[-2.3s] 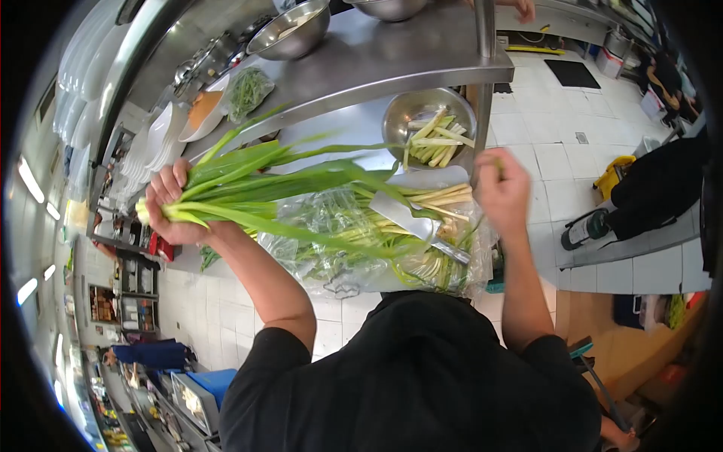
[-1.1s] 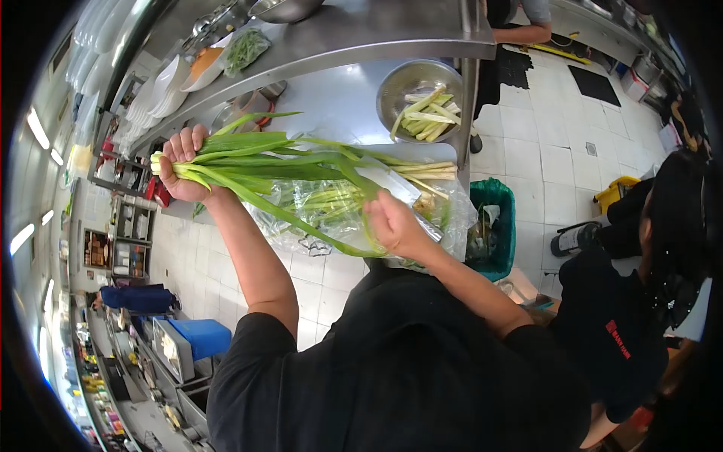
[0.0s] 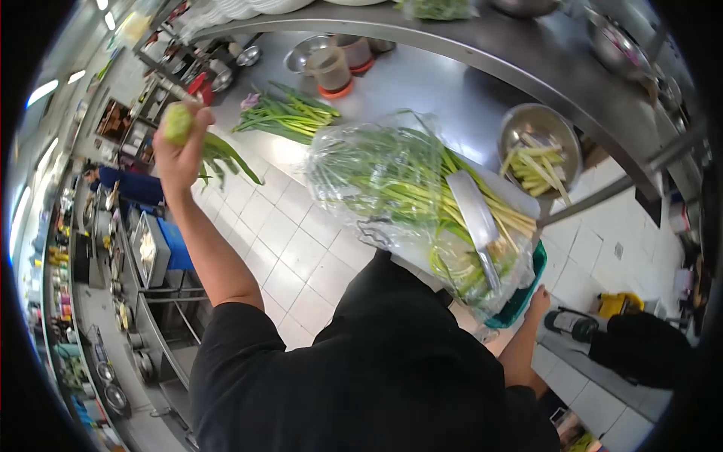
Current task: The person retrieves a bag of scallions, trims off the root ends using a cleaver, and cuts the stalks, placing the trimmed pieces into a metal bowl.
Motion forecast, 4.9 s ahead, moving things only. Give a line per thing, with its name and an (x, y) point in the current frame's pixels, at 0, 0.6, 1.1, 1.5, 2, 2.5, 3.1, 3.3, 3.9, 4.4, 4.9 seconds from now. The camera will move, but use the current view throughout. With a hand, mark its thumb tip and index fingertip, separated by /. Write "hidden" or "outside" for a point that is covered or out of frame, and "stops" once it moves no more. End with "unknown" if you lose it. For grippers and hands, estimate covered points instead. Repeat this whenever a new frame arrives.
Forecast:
bunch of green scallion tops: (206, 147) (247, 92) (289, 103) stops
steel cleaver: (476, 220) (476, 220) (476, 220) (476, 217) (489, 218) (521, 254) (507, 258) (499, 245) (456, 234) stops
thin yellowish scallion leaf: hidden hidden hidden hidden hidden hidden hidden hidden (507, 197) (525, 203) (540, 258)
left hand: (204, 112)/(205, 111) (281, 99)/(286, 90) (313, 117)/(325, 96) (316, 105)/(322, 89) (443, 187)/(446, 185) (477, 201)/(483, 192) (473, 200)/(475, 197) (476, 198)/(477, 194) (481, 190)/(479, 188) (493, 193)/(493, 199) (483, 185)/(487, 179)
right hand: (543, 283)/(540, 287) (560, 288)/(552, 293) (487, 229)/(491, 235) (483, 246)/(499, 244) (490, 262)/(500, 259) (509, 293)/(510, 300) (495, 288)/(496, 300) (492, 288)/(496, 298) (476, 246)/(489, 243) (507, 206)/(506, 196) (575, 291)/(575, 287)

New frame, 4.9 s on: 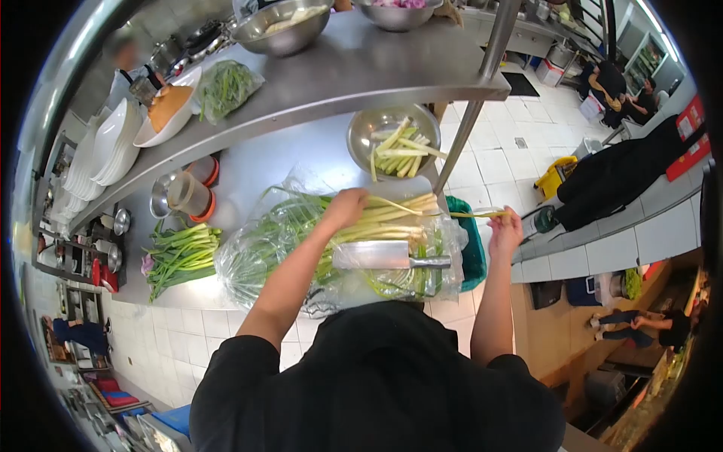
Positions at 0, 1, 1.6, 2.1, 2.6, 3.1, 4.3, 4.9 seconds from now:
bunch of scallions with white stalks: hidden (381, 207) (363, 208) (361, 213) (345, 187) (347, 188) (360, 186) (371, 192)
left hand: (367, 202)/(366, 194) (373, 217)/(372, 201) (360, 222)/(356, 204) (358, 226)/(355, 207) (334, 205)/(327, 197) (339, 203)/(336, 197) (359, 203)/(359, 201) (370, 209)/(371, 206)
right hand: (507, 209)/(505, 207) (398, 215)/(399, 202) (390, 213)/(385, 202) (376, 218)/(377, 207) (388, 193)/(382, 182) (389, 212)/(385, 200) (378, 203)/(376, 199) (380, 207)/(378, 204)

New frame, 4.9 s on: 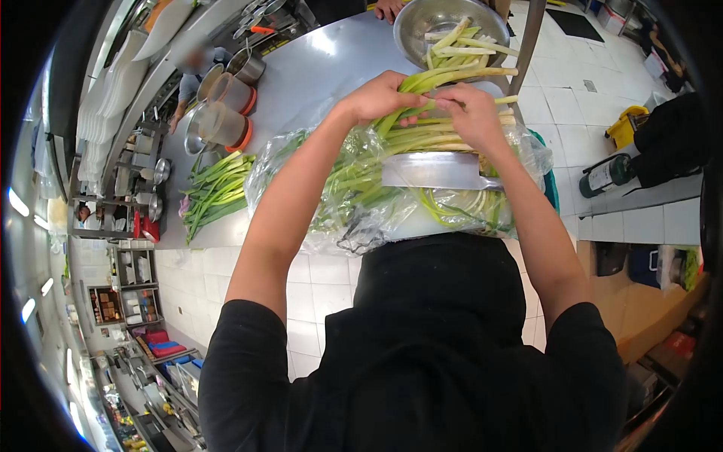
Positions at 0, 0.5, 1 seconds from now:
left hand: (427, 102)/(429, 101) (424, 103)/(427, 102) (403, 107)/(412, 103)
right hand: (441, 102)/(438, 99) (447, 104)/(438, 97) (449, 86)/(442, 54)

